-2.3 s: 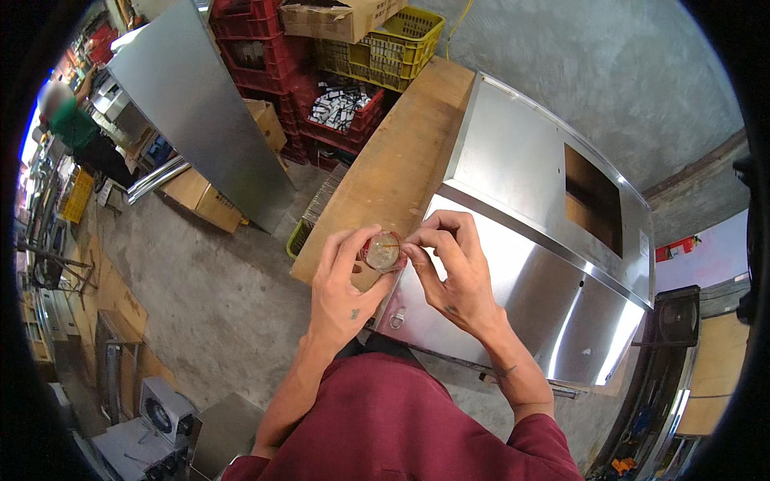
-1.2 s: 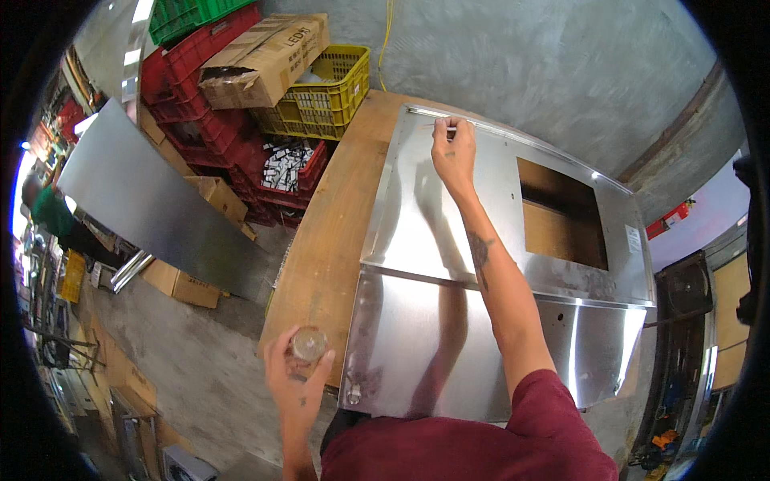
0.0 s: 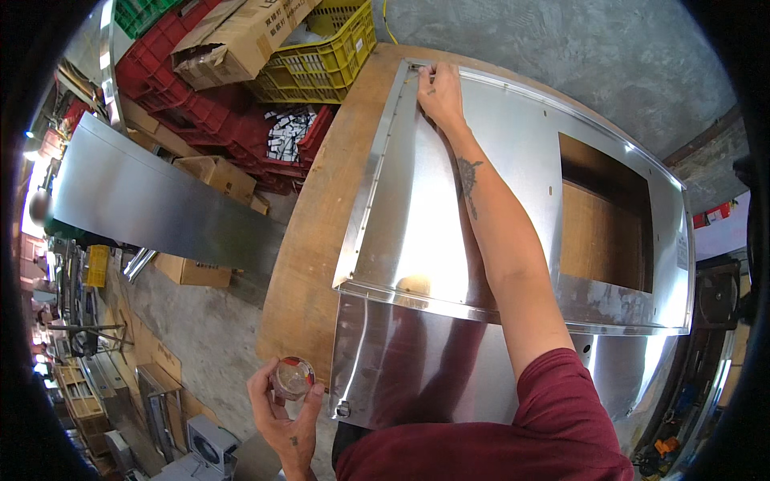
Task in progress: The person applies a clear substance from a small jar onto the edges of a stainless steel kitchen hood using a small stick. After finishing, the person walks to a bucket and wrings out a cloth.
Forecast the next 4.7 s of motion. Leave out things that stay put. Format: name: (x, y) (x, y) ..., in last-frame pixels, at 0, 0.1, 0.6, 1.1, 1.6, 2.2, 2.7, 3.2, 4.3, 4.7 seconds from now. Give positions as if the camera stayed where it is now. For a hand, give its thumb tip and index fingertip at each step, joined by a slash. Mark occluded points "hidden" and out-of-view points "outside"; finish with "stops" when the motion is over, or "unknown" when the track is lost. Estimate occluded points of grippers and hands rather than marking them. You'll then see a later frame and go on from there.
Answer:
small clear jar with red trim: (294, 378) (294, 378) (292, 375) (294, 379) (294, 369) (325, 348) (325, 356) (308, 344) (291, 340) (295, 338)
thin yellow applicator stick: (417, 70) (417, 71) (419, 66) (417, 67) (451, 70) (336, 352) (321, 358) (431, 67) (414, 50) (416, 52)
left hand: (317, 386)/(272, 360) (316, 386)/(272, 361) (314, 384)/(271, 359) (320, 388)/(274, 363) (319, 383)/(275, 355) (346, 363)/(309, 329) (346, 367)/(307, 333) (331, 357)/(293, 326) (312, 347)/(273, 323) (316, 346)/(276, 322)
right hand: (421, 70)/(428, 70) (421, 71)/(427, 70) (422, 65)/(427, 67) (420, 67)/(426, 68) (454, 65)/(455, 73) (361, 349)/(363, 335) (335, 359)/(333, 347) (438, 66)/(441, 73) (423, 42)/(429, 47) (423, 43)/(429, 47)

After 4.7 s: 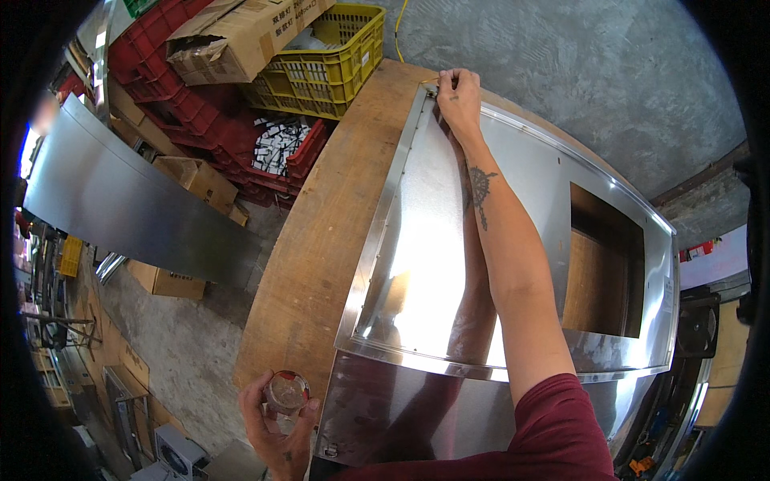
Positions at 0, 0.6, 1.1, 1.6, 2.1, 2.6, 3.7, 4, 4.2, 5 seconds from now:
thin yellow applicator stick: (432, 81) (430, 80) (429, 80) (429, 80) (428, 80) (426, 76) (424, 76) (425, 77) (444, 76) (289, 404)
left hand: (310, 402)/(266, 375) (313, 401)/(268, 374) (314, 403)/(270, 375) (314, 404)/(269, 376) (314, 404)/(269, 376) (315, 405)/(271, 377) (319, 408)/(274, 380) (317, 409)/(273, 382) (317, 413)/(272, 384) (309, 413)/(260, 390)
right hand: (442, 72)/(446, 77) (441, 72)/(445, 75) (440, 72)/(444, 75) (440, 72)/(444, 76) (440, 72)/(444, 76) (435, 69)/(437, 65) (436, 74)/(432, 65) (435, 74)/(432, 65) (453, 75)/(453, 64) (317, 408)/(294, 408)

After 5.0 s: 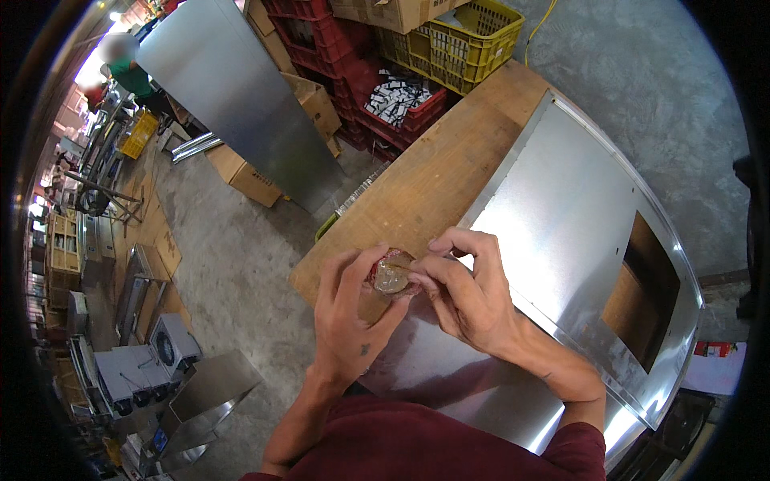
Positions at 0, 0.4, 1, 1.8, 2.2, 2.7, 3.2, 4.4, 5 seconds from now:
small clear jar with red trim: (391, 272) (388, 275) (344, 295) (356, 294) (358, 295) (359, 297) stops
thin yellow applicator stick: (403, 268) (425, 252) (568, 104) (558, 100) stops
left hand: (403, 293)/(384, 248) (401, 295)/(379, 252) (364, 311)/(331, 273) (376, 308)/(339, 270) (378, 308)/(342, 271) (380, 309)/(345, 272) stops
right hand: (419, 285)/(416, 267) (453, 253)/(459, 236) (579, 99)/(581, 102) (567, 96)/(569, 100) stops

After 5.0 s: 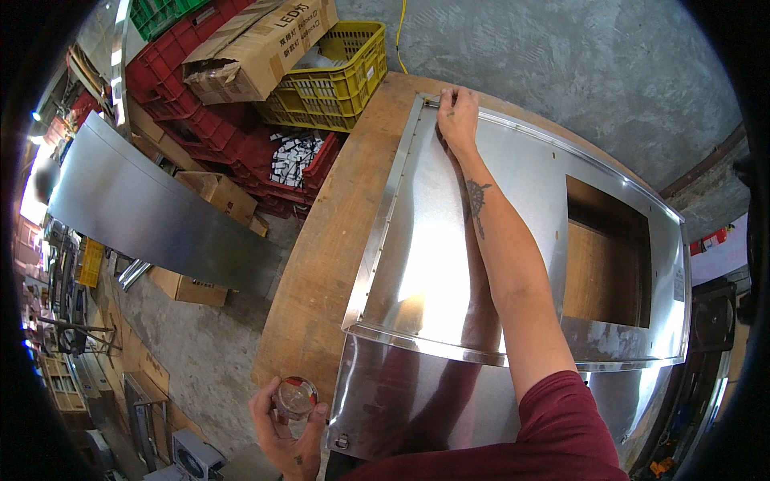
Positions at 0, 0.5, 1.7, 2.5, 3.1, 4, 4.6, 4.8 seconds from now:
small clear jar with red trim: (296, 398) hidden (297, 400) (296, 401) (297, 401) outside outside outside
thin yellow applicator stick: (433, 97) (433, 98) (432, 97) (432, 97) (432, 100) (417, 116) outside outside
right hand: (443, 89)/(447, 93) (442, 90)/(447, 92) (442, 89)/(447, 92) (442, 89)/(447, 91) (445, 90)/(448, 92) (429, 108)/(433, 99) outside unknown

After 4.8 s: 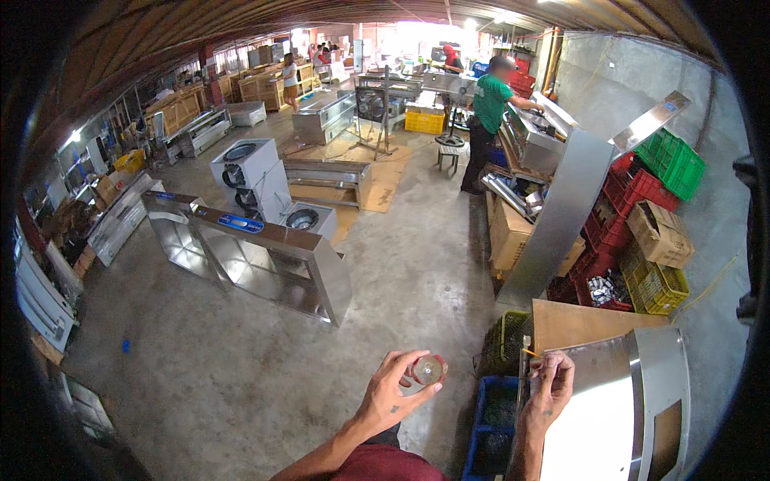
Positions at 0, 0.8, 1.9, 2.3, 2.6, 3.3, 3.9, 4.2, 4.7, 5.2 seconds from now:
small clear jar with red trim: (427, 370) outside hidden hidden hidden hidden hidden hidden hidden hidden
thin yellow applicator stick: (534, 355) outside hidden hidden hidden hidden hidden hidden hidden hidden
left hand: (437, 387)/(428, 352) outside unknown
right hand: (551, 359)/(547, 361) outside unknown

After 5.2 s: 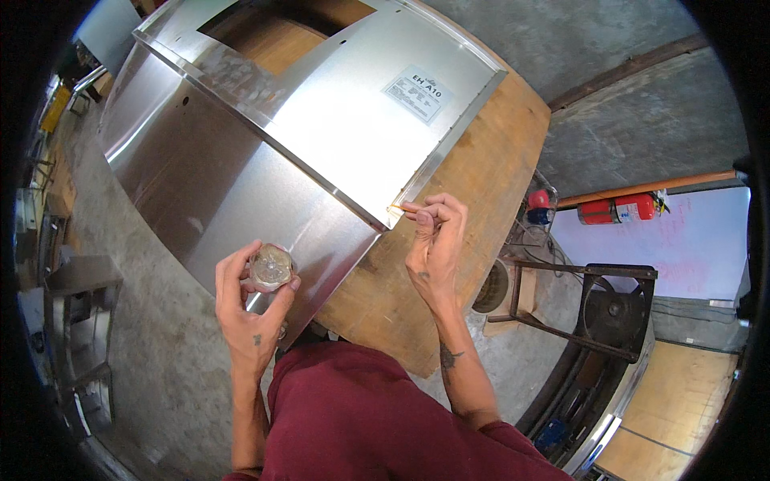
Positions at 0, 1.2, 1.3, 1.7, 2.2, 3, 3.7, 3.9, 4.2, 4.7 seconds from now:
thin yellow applicator stick: (403, 209) (403, 213) (403, 213) (402, 213) (401, 213) (410, 220) (404, 232) (404, 231) (404, 231) (416, 237)
left hand: (292, 284)/(258, 244) (285, 291)/(257, 251) (285, 291)/(256, 251) (286, 291)/(257, 250) (287, 291)/(259, 249) (289, 290)/(262, 249) (295, 295)/(264, 254) (295, 297)/(263, 256) (296, 298)/(263, 258) (299, 295)/(270, 255)
right hand: (419, 213)/(424, 207) (417, 216)/(423, 211) (417, 216)/(423, 211) (415, 217)/(422, 211) (415, 217)/(421, 211) (428, 224)/(432, 220) (425, 234)/(424, 229) (425, 234)/(425, 229) (423, 233)/(423, 230) (435, 241)/(435, 235)

